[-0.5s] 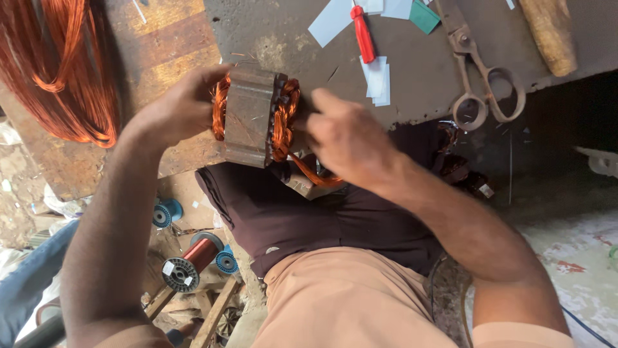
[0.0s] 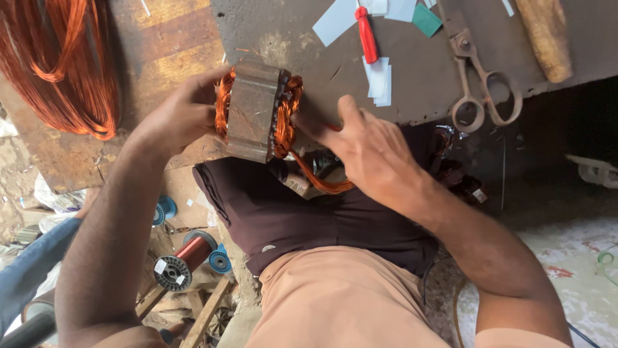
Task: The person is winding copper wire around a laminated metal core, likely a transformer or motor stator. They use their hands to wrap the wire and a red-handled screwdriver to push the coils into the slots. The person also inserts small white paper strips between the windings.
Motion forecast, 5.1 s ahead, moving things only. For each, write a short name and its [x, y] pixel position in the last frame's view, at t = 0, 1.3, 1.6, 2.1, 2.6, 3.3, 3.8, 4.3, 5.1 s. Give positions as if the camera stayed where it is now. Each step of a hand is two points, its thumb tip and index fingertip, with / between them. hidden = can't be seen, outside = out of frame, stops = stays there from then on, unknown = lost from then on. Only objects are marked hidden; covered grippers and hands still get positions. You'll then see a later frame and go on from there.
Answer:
laminated stator core with copper windings: [254, 112] [237, 121] [241, 115] [244, 110] [240, 118] [248, 117] [247, 114] [250, 120] [243, 116]
left hand: [233, 112]/[238, 72] [236, 93]/[244, 66] [247, 98]/[250, 69] [253, 80]/[251, 56] [241, 91]/[246, 65] [249, 92]/[238, 55] [235, 99]/[221, 78] [264, 112]/[271, 70] [248, 121]/[253, 102]
right hand: [343, 136]/[307, 122] [347, 158]/[336, 148] [364, 141]/[352, 139] [359, 149]/[346, 109] [318, 166]/[314, 167] [298, 141]/[288, 131] [311, 134]/[319, 136] [304, 138]/[309, 134] [303, 132]/[303, 124]

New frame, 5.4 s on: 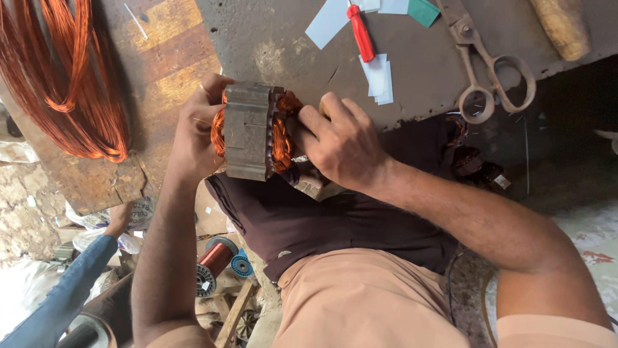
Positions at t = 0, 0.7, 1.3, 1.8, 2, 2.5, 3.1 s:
left hand: [254, 134]/[257, 116] [252, 127]/[254, 112] [243, 129]/[246, 108] [239, 127]/[241, 110] [239, 130]/[238, 103] [241, 127]/[243, 111] [260, 125]/[253, 77]
right hand: [303, 139]/[308, 132] [289, 134]/[294, 124] [288, 135]/[291, 125] [289, 134]/[291, 122] [287, 132]/[289, 120] [288, 133]/[296, 122] [303, 129]/[299, 125]

